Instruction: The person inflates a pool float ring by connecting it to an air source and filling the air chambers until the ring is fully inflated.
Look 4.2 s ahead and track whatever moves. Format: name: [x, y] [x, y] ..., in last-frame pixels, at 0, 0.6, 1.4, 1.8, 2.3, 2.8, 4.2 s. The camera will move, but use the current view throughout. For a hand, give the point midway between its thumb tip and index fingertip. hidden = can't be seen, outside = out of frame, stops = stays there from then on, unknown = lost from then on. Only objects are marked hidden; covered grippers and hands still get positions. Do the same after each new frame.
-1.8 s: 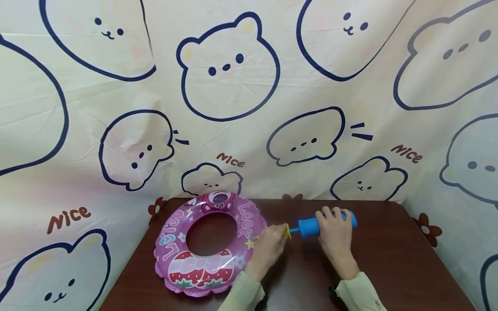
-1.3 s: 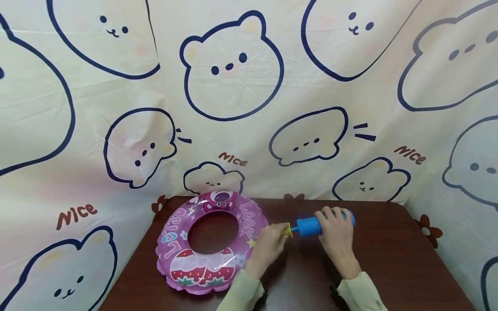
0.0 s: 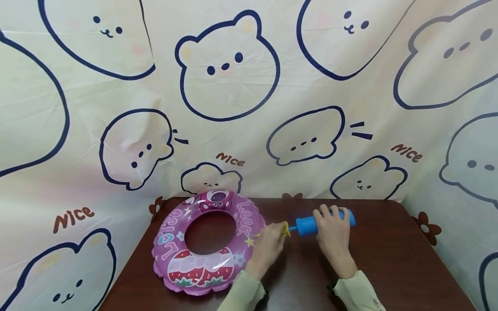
blue hand air pump with yellow nozzle: [310, 225] [312, 223] [334, 215] [312, 221] [304, 224] [323, 218] [339, 211]
right hand: [311, 220] [313, 219] [337, 208] [313, 214] [305, 219] [325, 215] [339, 207]

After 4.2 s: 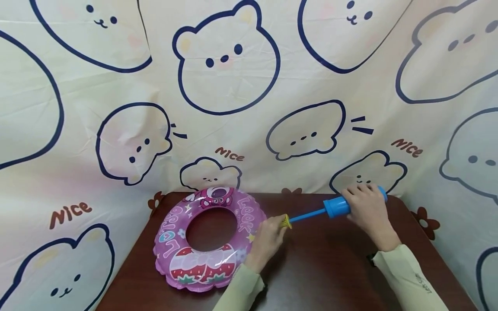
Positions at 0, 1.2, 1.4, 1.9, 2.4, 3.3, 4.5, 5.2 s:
blue hand air pump with yellow nozzle: [338, 206] [304, 218] [320, 212] [335, 206] [310, 213] [332, 207] [301, 215] [329, 203]
right hand: [339, 202] [306, 215] [321, 209] [335, 201] [309, 208] [332, 201] [300, 210] [328, 198]

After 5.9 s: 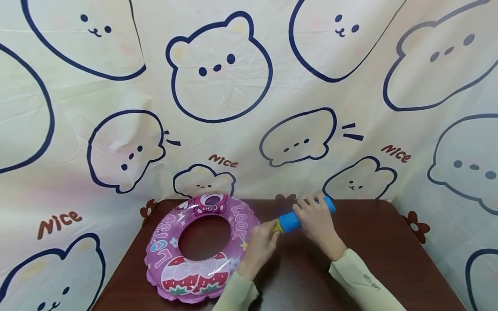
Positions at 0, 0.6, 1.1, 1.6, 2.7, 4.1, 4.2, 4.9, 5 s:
blue hand air pump with yellow nozzle: [293, 221] [310, 215] [336, 206] [311, 214] [327, 212] [294, 223] [295, 222] [331, 209] [327, 210]
right hand: [291, 215] [308, 210] [336, 202] [309, 209] [327, 207] [293, 220] [295, 219] [331, 204] [327, 203]

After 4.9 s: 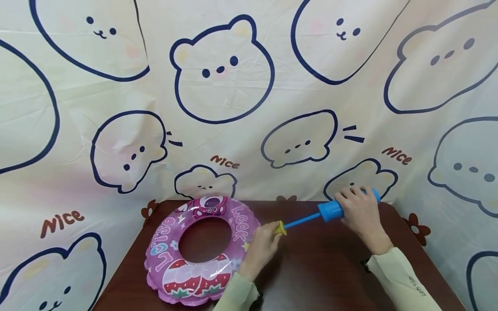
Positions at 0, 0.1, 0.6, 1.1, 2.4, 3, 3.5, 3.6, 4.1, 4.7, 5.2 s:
blue hand air pump with yellow nozzle: [332, 210] [328, 211] [304, 219] [294, 223] [312, 216] [295, 222] [325, 211] [330, 208] [319, 212] [297, 222] [301, 220]
right hand: [332, 205] [328, 205] [303, 213] [293, 217] [311, 210] [294, 217] [325, 205] [330, 202] [317, 207] [295, 217] [301, 215]

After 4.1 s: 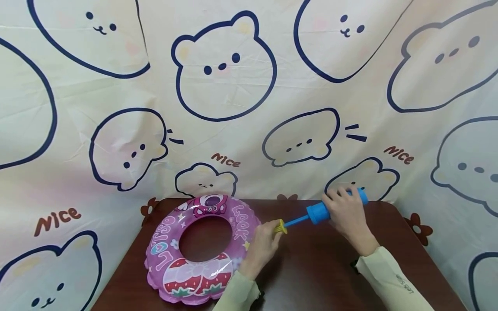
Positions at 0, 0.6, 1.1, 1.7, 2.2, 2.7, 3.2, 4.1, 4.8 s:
blue hand air pump with yellow nozzle: [321, 212] [298, 221] [303, 219] [332, 209] [309, 218] [295, 223] [319, 213] [327, 211] [300, 221]
right hand: [319, 206] [296, 216] [302, 214] [331, 205] [307, 214] [295, 220] [318, 209] [328, 205] [298, 216]

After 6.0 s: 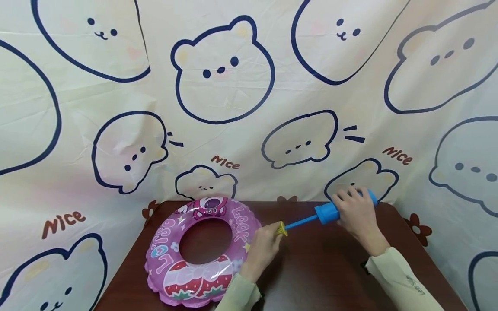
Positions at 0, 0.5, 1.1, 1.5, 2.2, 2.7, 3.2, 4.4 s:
blue hand air pump with yellow nozzle: [329, 213] [307, 219] [296, 223] [321, 213] [330, 210] [307, 218] [294, 224] [329, 207]
right hand: [329, 207] [305, 214] [295, 220] [320, 209] [330, 203] [306, 213] [293, 221] [329, 202]

